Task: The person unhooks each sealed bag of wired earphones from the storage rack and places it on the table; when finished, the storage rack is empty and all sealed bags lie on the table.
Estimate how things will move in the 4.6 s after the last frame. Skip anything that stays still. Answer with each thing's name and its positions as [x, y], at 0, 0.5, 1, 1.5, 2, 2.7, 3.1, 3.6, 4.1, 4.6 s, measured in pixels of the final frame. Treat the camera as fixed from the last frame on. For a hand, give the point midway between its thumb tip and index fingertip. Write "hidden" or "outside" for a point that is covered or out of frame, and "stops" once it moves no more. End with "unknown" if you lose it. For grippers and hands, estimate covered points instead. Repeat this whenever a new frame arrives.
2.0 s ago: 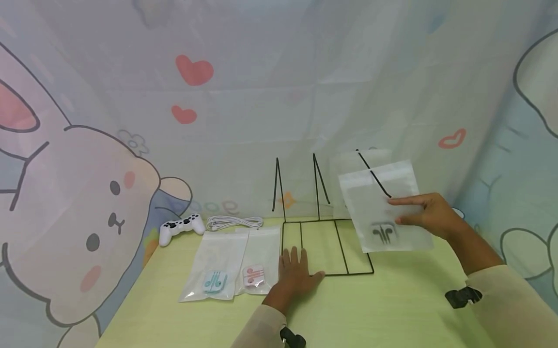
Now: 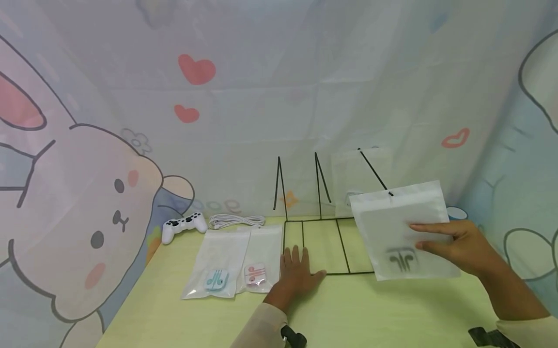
sealed bag with black earphones: [405, 233] [407, 236] [408, 242] [410, 242] [412, 241] [413, 245] [410, 249] [410, 251] stops

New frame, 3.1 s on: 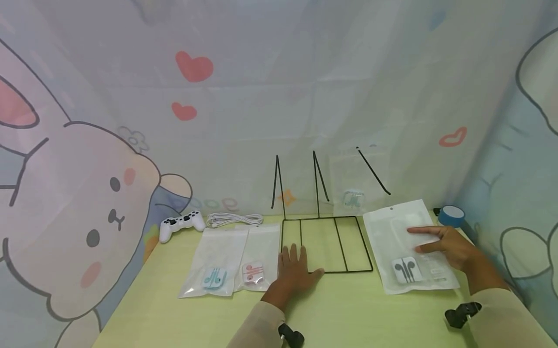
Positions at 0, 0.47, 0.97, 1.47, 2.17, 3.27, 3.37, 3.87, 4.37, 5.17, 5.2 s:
sealed bag with black earphones: [408, 247] [407, 250] [407, 252] [405, 253] [404, 255] [401, 258] stops
right hand: [400, 236] [398, 238] [398, 240] [396, 241] [396, 241] [415, 236] [415, 237] [413, 239] [409, 230] [388, 215] [387, 215]

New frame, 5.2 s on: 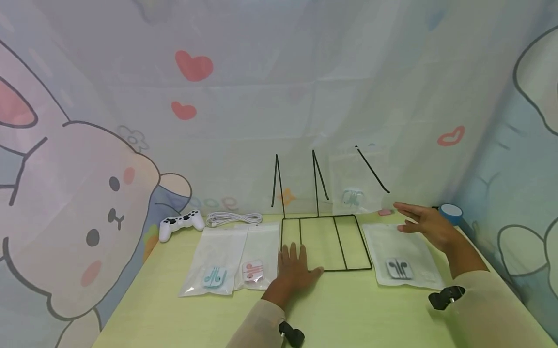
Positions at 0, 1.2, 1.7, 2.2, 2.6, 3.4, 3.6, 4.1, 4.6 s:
sealed bag with light blue earphones: [358, 180] [358, 180] [358, 181] [359, 183] [360, 184] [371, 190] [374, 191] [382, 196] [387, 200]
right hand: [386, 213] [373, 198] [365, 196] [359, 195] [358, 194] [371, 193] [373, 194] [380, 197] [384, 201]

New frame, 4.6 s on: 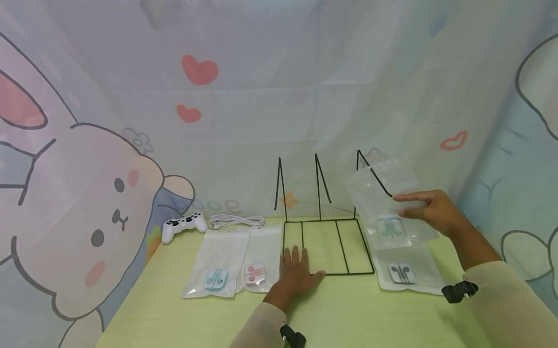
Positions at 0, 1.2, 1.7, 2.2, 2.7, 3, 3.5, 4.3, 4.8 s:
sealed bag with light blue earphones: [390, 204] [397, 213] [403, 218] [406, 224] [407, 227] [408, 228] [410, 231] [415, 240] [424, 243]
right hand: [387, 205] [397, 214] [401, 219] [404, 223] [406, 226] [407, 228] [410, 232] [413, 238] [422, 239]

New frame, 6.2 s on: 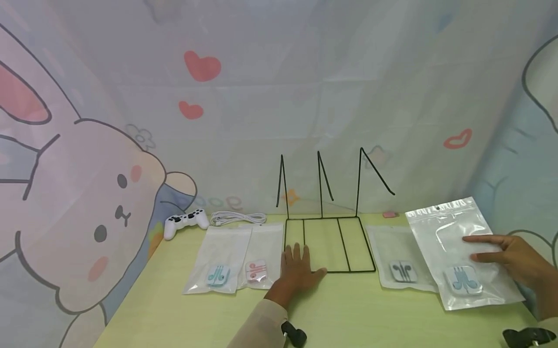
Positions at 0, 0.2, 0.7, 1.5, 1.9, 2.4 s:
sealed bag with light blue earphones: [462, 254] [462, 255] [460, 260] [460, 266] [460, 269] [461, 272]

